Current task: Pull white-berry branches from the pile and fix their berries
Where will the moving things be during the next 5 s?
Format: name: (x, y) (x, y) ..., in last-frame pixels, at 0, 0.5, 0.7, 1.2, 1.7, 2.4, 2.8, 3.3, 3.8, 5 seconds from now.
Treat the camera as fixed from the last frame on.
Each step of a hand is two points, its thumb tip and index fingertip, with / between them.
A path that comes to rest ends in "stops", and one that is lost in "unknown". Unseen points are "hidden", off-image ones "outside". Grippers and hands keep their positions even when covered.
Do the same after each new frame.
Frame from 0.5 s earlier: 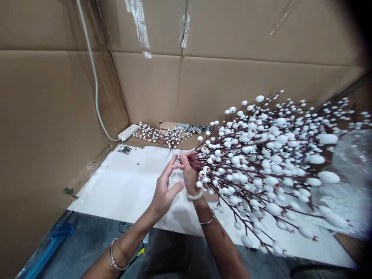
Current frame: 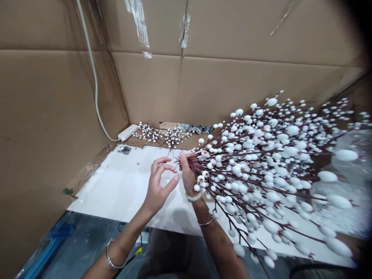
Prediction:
bunch of white-berry branches: (250, 169) (250, 172) (248, 171) (239, 167) (227, 162) (218, 153) (215, 154) (214, 145) (199, 137) (209, 125)
left hand: (178, 176)/(176, 174) (180, 180)/(178, 171) (173, 177)/(173, 163) (171, 171)/(172, 162) (173, 168)/(170, 165) (170, 168)/(168, 166) (172, 169)/(171, 167) (172, 167)/(171, 163) (170, 165)/(167, 162) (163, 171)/(165, 169)

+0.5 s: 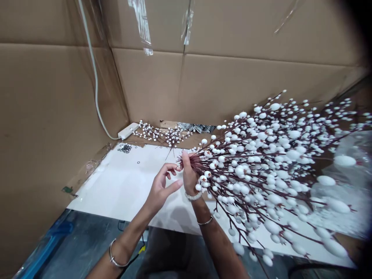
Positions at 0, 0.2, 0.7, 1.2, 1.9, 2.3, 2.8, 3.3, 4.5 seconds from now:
bunch of white-berry branches: (253, 172) (251, 171) (242, 167) (230, 162) (221, 152) (217, 154) (216, 145) (201, 136) (212, 124)
left hand: (182, 180)/(180, 171) (175, 176)/(175, 163) (172, 171)/(174, 161) (175, 168)/(172, 164) (171, 168)/(169, 165) (173, 169)/(172, 166) (174, 166)/(172, 162) (171, 165)/(168, 161) (165, 170)/(167, 169)
right hand: (185, 153)/(185, 165) (186, 151)/(184, 164) (186, 151)/(180, 165) (182, 152)/(179, 163) (179, 155)/(179, 166) (179, 157)/(179, 167) (172, 152)/(179, 163) (166, 154)/(164, 155) (166, 163)/(160, 162)

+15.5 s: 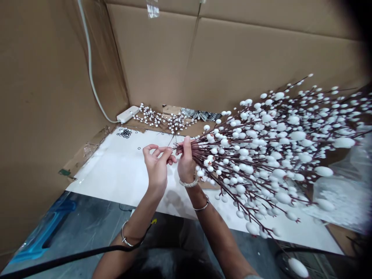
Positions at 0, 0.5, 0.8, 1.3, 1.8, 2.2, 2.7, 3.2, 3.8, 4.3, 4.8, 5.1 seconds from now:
bunch of white-berry branches: (249, 155) (238, 154) (245, 155) (253, 159) (239, 158) (249, 161) (247, 164) (239, 162) (254, 162) (222, 123) (217, 117) (213, 118)
left hand: (172, 149)/(155, 148) (174, 149)/(158, 149) (171, 149)/(156, 152) (178, 157)/(165, 162) (175, 151)/(159, 155) (175, 153)/(160, 157) (178, 152)/(163, 155) (177, 155)/(161, 157) (176, 161)/(182, 163) (164, 156)/(169, 158) (160, 168)/(163, 170) (170, 177)/(165, 166)
right hand: (189, 138)/(179, 148) (190, 136)/(180, 146) (189, 137)/(178, 147) (187, 137)/(179, 146) (190, 136)/(178, 145) (191, 139)/(180, 148) (191, 140)/(182, 149) (191, 141)/(181, 151) (186, 141)/(178, 152) (171, 146)/(172, 164) (166, 149)/(170, 165) (165, 152)/(168, 167)

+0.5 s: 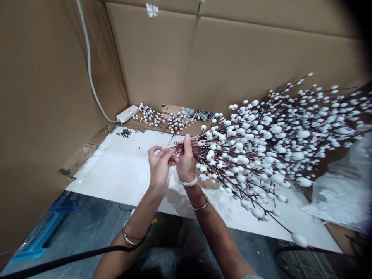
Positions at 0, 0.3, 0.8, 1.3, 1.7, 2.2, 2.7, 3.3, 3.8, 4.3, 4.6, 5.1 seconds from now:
bunch of white-berry branches: (237, 153) (245, 154) (253, 159) (239, 158) (249, 160) (246, 163) (238, 161) (253, 161) (222, 122) (216, 117) (213, 118) (212, 117)
left hand: (174, 148)/(158, 148) (171, 148)/(156, 152) (177, 156)/(164, 161) (174, 150)/(159, 155) (175, 152)/(159, 157) (178, 152)/(163, 154) (176, 154)/(160, 157) (176, 160)/(181, 162) (163, 156)/(169, 157) (159, 167)/(163, 169) (169, 177)/(165, 166) (170, 176)/(165, 169)
right hand: (190, 136)/(180, 145) (189, 136)/(178, 146) (187, 137)/(179, 145) (189, 136)/(178, 145) (190, 138)/(180, 147) (191, 139)/(182, 148) (191, 140)/(181, 151) (185, 141)/(177, 151) (170, 146)/(172, 163) (165, 149)/(170, 165) (164, 152)/(167, 167) (164, 156)/(163, 168)

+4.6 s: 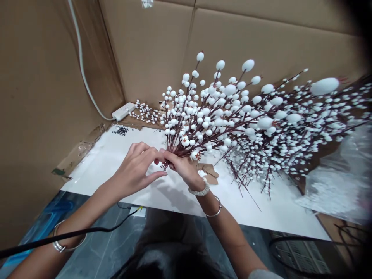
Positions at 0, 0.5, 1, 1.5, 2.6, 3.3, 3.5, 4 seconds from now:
bunch of white-berry branches: (210, 113) (210, 112) (206, 117) (197, 121) (191, 122) (221, 116) (227, 111) (221, 105)
left hand: (167, 173)/(162, 163) (167, 173)/(163, 166) (166, 173)/(164, 170) (162, 177)/(163, 173) (168, 174)/(164, 173) (171, 162)/(170, 164) (170, 160)/(170, 163) (170, 156)/(175, 159)
right hand: (162, 149)/(165, 164) (161, 153)/(161, 165) (162, 154)/(166, 169) (162, 155)/(168, 169) (164, 153)/(164, 170) (168, 146)/(171, 157) (169, 144)/(171, 154) (173, 138)/(177, 150)

